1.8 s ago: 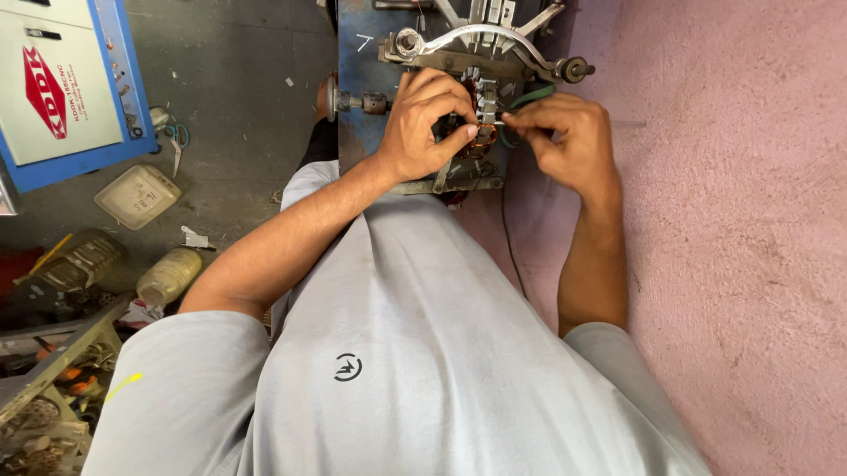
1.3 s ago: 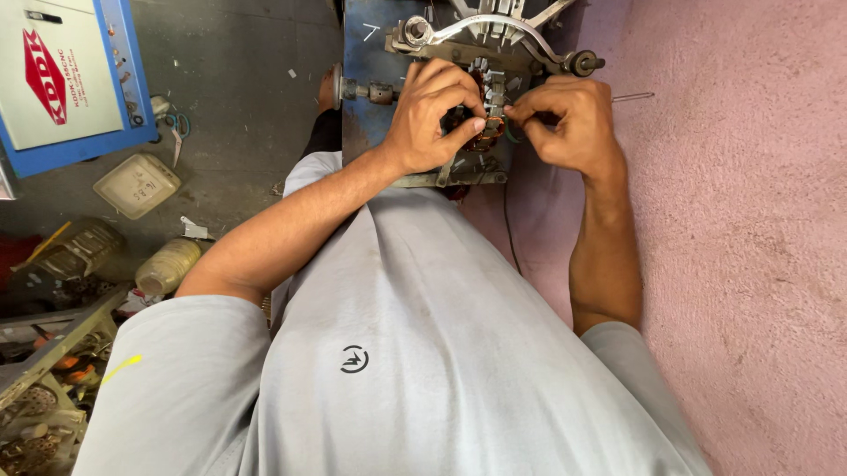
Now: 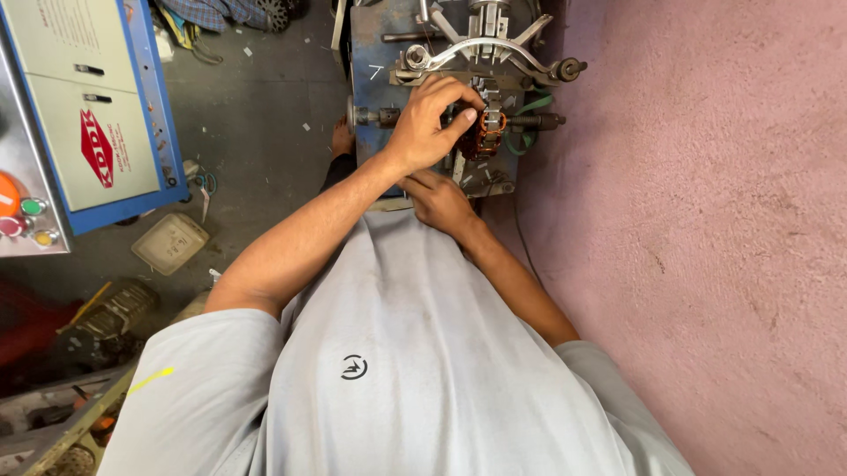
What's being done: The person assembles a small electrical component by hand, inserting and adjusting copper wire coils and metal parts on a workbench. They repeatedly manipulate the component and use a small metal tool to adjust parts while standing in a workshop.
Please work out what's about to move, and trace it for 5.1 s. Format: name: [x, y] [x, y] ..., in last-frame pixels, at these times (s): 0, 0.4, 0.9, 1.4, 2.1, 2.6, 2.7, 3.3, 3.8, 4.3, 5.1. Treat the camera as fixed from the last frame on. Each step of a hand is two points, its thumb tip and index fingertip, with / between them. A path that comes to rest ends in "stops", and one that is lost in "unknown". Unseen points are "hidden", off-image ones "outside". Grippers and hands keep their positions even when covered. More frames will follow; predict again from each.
copper-wound stator: [487, 124] [488, 124] [486, 124] [483, 120] [480, 118] [483, 107] [483, 102] [481, 98] [483, 87] [486, 75] [489, 101]
flat metal lever bar: [394, 204] [394, 204] [394, 204] [394, 204] [394, 204] [394, 204] [394, 204] [394, 204] [394, 204] [394, 204] [398, 173]
left hand: [475, 116]/[474, 106] [484, 151]/[466, 123] [481, 149]/[455, 135] [465, 111]/[448, 94] [434, 166]/[438, 153] [451, 146]/[454, 139] [450, 155]/[456, 147] [454, 150]/[458, 127] [450, 56]/[453, 6] [452, 39]/[463, 2] [357, 174]/[372, 159]
right hand: [418, 192]/[395, 180] [436, 204]/[421, 191] [483, 86]/[460, 78] [508, 112]/[503, 102] [492, 127]/[509, 94] [470, 103]/[501, 87] [474, 103]/[498, 86] [472, 98]/[491, 83] [472, 96]/[494, 79] [475, 87]/[497, 68] [445, 117]/[505, 116]

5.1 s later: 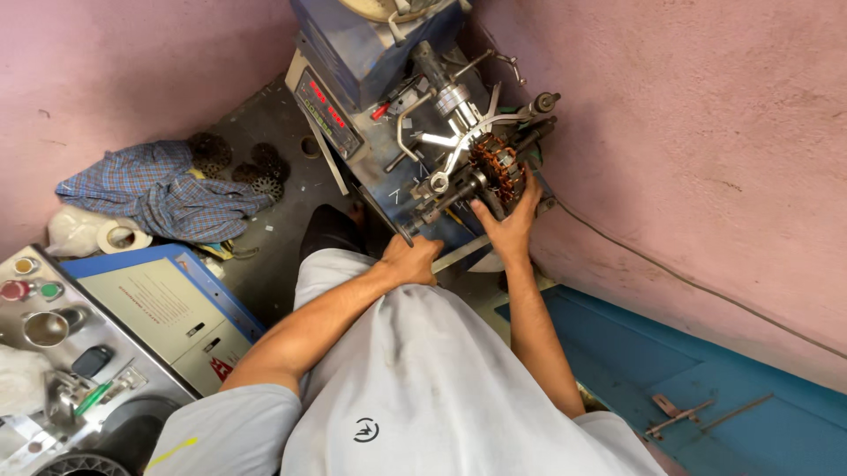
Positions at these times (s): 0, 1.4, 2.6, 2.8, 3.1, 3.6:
flat metal lever bar: [457, 254] [457, 259] [468, 257] [464, 255] [464, 254] [440, 262]
left hand: [433, 280]/[434, 261] [438, 285]/[441, 248] [443, 283]/[449, 257] [444, 277]/[448, 250] [440, 275]/[449, 248] [332, 160]/[325, 163]
right hand: [473, 200]/[516, 168] [462, 185]/[465, 142] [462, 185]/[462, 150] [462, 183]/[460, 151] [482, 205]/[489, 195] [462, 195]/[477, 206]

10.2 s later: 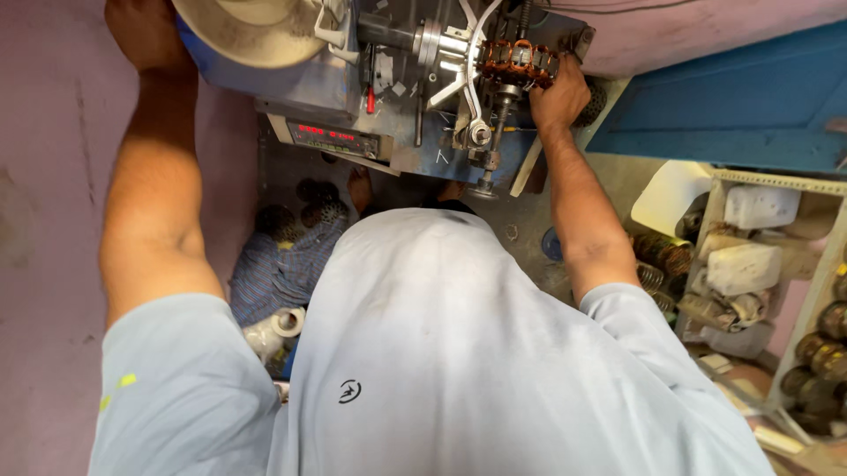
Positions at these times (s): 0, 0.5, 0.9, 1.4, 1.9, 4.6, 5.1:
dark metal rod tool: [420, 122] [420, 122] [420, 122] [420, 122] [420, 122] [176, 75] [187, 63]
right hand: [540, 75]/[552, 62] [546, 86]/[558, 72] [515, 155]/[520, 147] [491, 167]/[498, 161] [456, 151]/[467, 154] [194, 100]/[197, 93] [203, 87]/[209, 83]

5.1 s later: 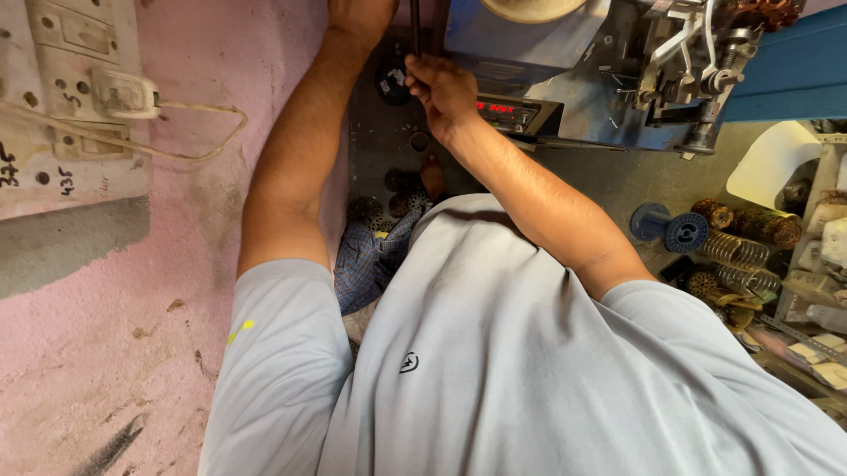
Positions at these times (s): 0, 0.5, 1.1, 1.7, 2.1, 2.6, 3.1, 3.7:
dark metal rod tool: [416, 32] [411, 31] [406, 89] [558, 139] [567, 102] [575, 93] stops
right hand: [413, 58]/[413, 56] [419, 54]/[408, 61] [424, 106]/[421, 115] [581, 155]/[573, 161] [589, 123]/[585, 124] [594, 121]/[603, 110] [598, 122]/[602, 113] [626, 154]/[611, 154]

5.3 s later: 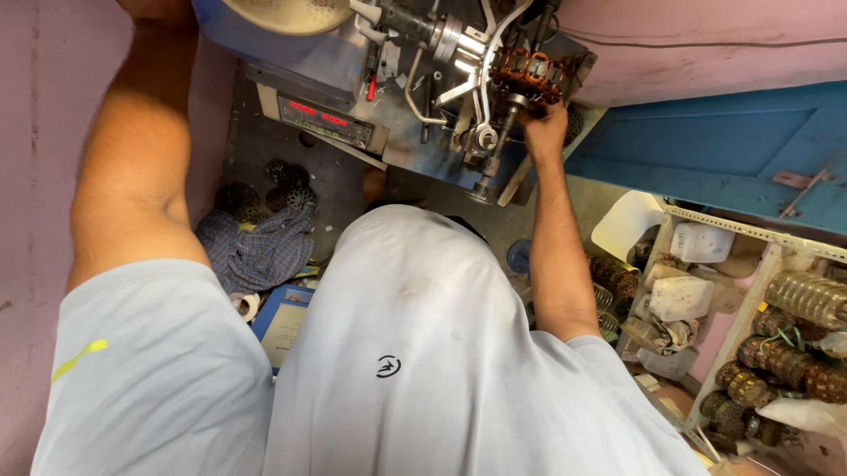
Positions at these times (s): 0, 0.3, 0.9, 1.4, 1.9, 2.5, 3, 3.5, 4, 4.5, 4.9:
copper-wound stator: [528, 74] [528, 74] [528, 74] [528, 74] [528, 74] [528, 74] [542, 74] [541, 74] [550, 74] stops
flat metal lever bar: [516, 180] [516, 180] [516, 180] [516, 180] [545, 150] [584, 154] [636, 132] stops
right hand: [521, 110]/[528, 95] [514, 115]/[529, 98] [514, 114]/[523, 86] [516, 107]/[518, 89] [513, 100]/[510, 89] [535, 114]/[530, 92] [557, 39]/[548, 38] [535, 65]/[526, 56] [494, 60]/[494, 65] [501, 63]/[503, 66] [535, 24]/[531, 23]

